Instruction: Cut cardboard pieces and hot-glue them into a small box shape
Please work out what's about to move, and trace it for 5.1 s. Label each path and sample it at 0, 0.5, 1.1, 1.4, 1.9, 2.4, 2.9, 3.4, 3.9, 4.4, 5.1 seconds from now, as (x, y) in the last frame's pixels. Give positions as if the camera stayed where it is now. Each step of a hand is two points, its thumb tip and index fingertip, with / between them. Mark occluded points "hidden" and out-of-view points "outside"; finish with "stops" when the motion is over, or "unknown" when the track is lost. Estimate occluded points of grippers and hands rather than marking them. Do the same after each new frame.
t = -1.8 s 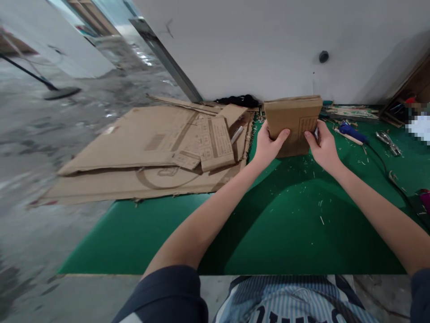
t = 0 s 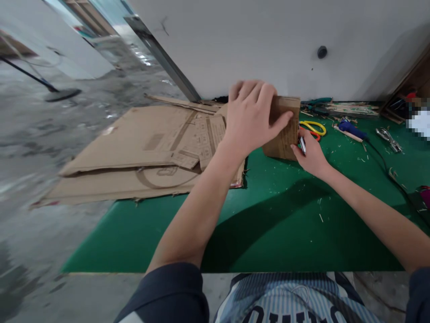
folded rectangular cardboard piece: (284, 128) (283, 124) (280, 133) (246, 138) (283, 132) (277, 134) (270, 136) (273, 130) (288, 154) (292, 153) (291, 148)
slim metal utility knife: (302, 144) (302, 135) (311, 110) (283, 141) (302, 157) (306, 134) (298, 140) (308, 119) (307, 139) (308, 143) (318, 131)
left hand: (289, 114)/(281, 101) (292, 102)/(279, 94) (265, 100)/(264, 96) (210, 56)/(252, 100) (283, 86)/(282, 110) (260, 79)/(270, 110) (257, 76)/(263, 103) (233, 78)/(246, 94) (283, 142)/(290, 139) (286, 149)/(281, 139) (286, 147)/(281, 137)
right hand: (293, 146)/(292, 137) (308, 152)/(302, 146) (313, 122)/(307, 137) (295, 152)/(291, 160) (302, 158)/(306, 157) (296, 139)/(297, 133) (290, 142)/(291, 149) (300, 135)/(297, 133) (307, 144)/(300, 140) (312, 141)/(301, 139) (310, 138)/(304, 130)

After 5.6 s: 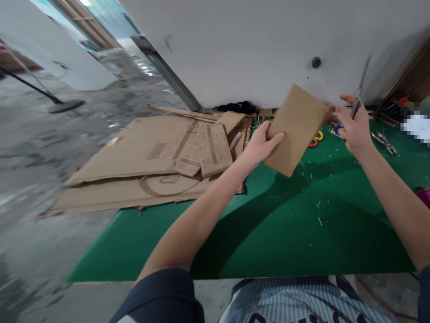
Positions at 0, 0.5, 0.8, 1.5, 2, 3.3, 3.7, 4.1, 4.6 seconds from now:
folded rectangular cardboard piece: (296, 129) (293, 130) (311, 152) (312, 147) (311, 148) (307, 142) (300, 142) (299, 137) (286, 129)
slim metal utility knife: (360, 88) (316, 129) (315, 142) (334, 117) (326, 128) (276, 148) (275, 154) (274, 152) (275, 148)
left hand: (285, 136)/(282, 129) (277, 132)/(273, 133) (283, 149)/(277, 125) (294, 154)/(295, 146) (294, 155)/(294, 145) (291, 157)/(285, 160) (290, 162)/(282, 166) (287, 157)/(281, 162) (281, 147)/(276, 153)
right hand: (330, 111)/(331, 99) (310, 143)/(306, 125) (327, 149)/(319, 136) (336, 128)/(331, 120) (328, 138)/(328, 136) (285, 156)/(290, 157) (289, 162)/(295, 167) (289, 162)/(294, 162) (285, 155)/(291, 155)

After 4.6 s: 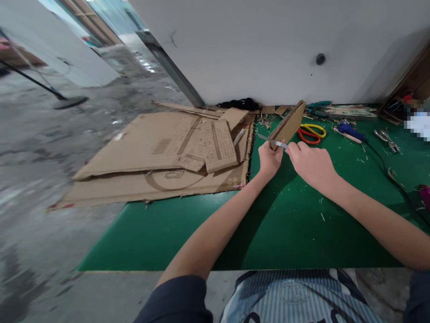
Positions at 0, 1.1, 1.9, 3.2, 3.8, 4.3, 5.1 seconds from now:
slim metal utility knife: (278, 144) (278, 141) (280, 139) (288, 140) (288, 136) (294, 135) (298, 138)
left hand: (284, 143)/(279, 149) (285, 144)/(278, 151) (283, 144)/(279, 149) (284, 143)/(280, 149) (284, 143)/(283, 145) (283, 142)/(283, 143) (285, 144)/(285, 138)
right hand: (289, 151)/(294, 151) (288, 149)/(293, 148) (291, 147)/(297, 148) (295, 146)/(300, 143) (294, 142)/(299, 141) (301, 140)/(303, 139) (305, 142)/(306, 140)

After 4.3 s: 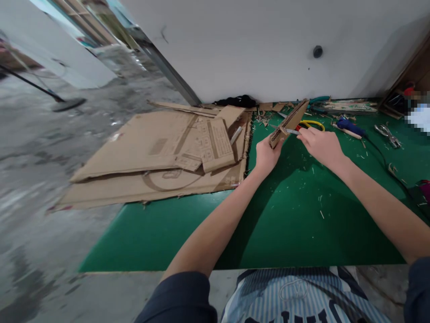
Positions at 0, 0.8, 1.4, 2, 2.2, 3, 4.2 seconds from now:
folded rectangular cardboard piece: (290, 123) (292, 126) (288, 125) (290, 124) (290, 125) (283, 139) (284, 149)
slim metal utility knife: (292, 132) (297, 135) (314, 127) (288, 133) (290, 131) (309, 128) hidden
left hand: (282, 140)/(281, 140) (283, 141)/(284, 135) (280, 139)/(278, 137) (281, 142)/(282, 140) (282, 142)/(282, 138) (270, 143)/(264, 124) (282, 144)/(285, 135)
right hand: (299, 137)/(302, 136) (303, 139)/(305, 136) (318, 130)/(318, 129) (294, 139)/(298, 139) (299, 137)/(303, 137) (304, 144)/(299, 130) (309, 133)/(306, 116)

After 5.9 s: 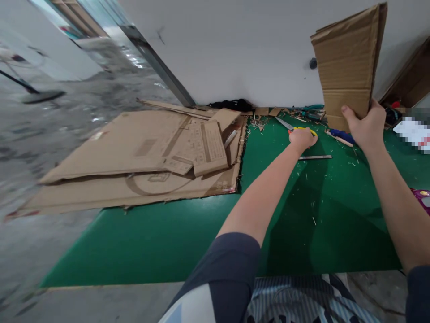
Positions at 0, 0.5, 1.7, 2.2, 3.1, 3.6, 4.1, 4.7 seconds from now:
folded rectangular cardboard piece: (348, 70) (342, 100) (368, 68) (366, 62) (350, 70) (347, 72) (351, 69) (351, 68)
scissors with yellow and red handles: (298, 130) (282, 139) (278, 158) (279, 157) (275, 159) stops
left hand: (318, 137)/(306, 135) (283, 144)/(282, 141) (282, 168)/(280, 167) (283, 172)/(284, 165) (283, 166)/(281, 171) (282, 164)/(278, 173) (283, 163)/(276, 174) (283, 163)/(280, 172)
right hand: (342, 109)/(349, 102) (332, 118)/(337, 115) (353, 100)/(349, 98) (350, 100)/(347, 98) (336, 110)/(333, 107) (332, 111)/(330, 108) stops

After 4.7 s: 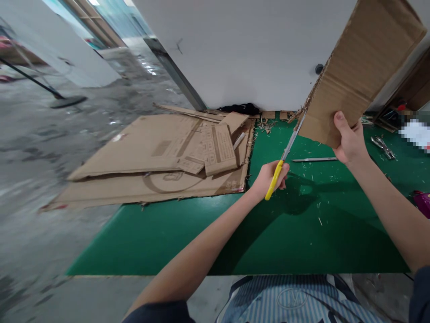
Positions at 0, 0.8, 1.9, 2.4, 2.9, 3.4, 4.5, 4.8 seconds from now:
folded rectangular cardboard piece: (357, 72) (350, 74) (349, 73) (347, 74) (348, 72) (339, 77) stops
right hand: (339, 112)/(337, 109) (331, 119)/(328, 113) (326, 121)/(327, 112) (324, 123)/(324, 110) (323, 122)/(325, 110) (319, 125)/(321, 118) stops

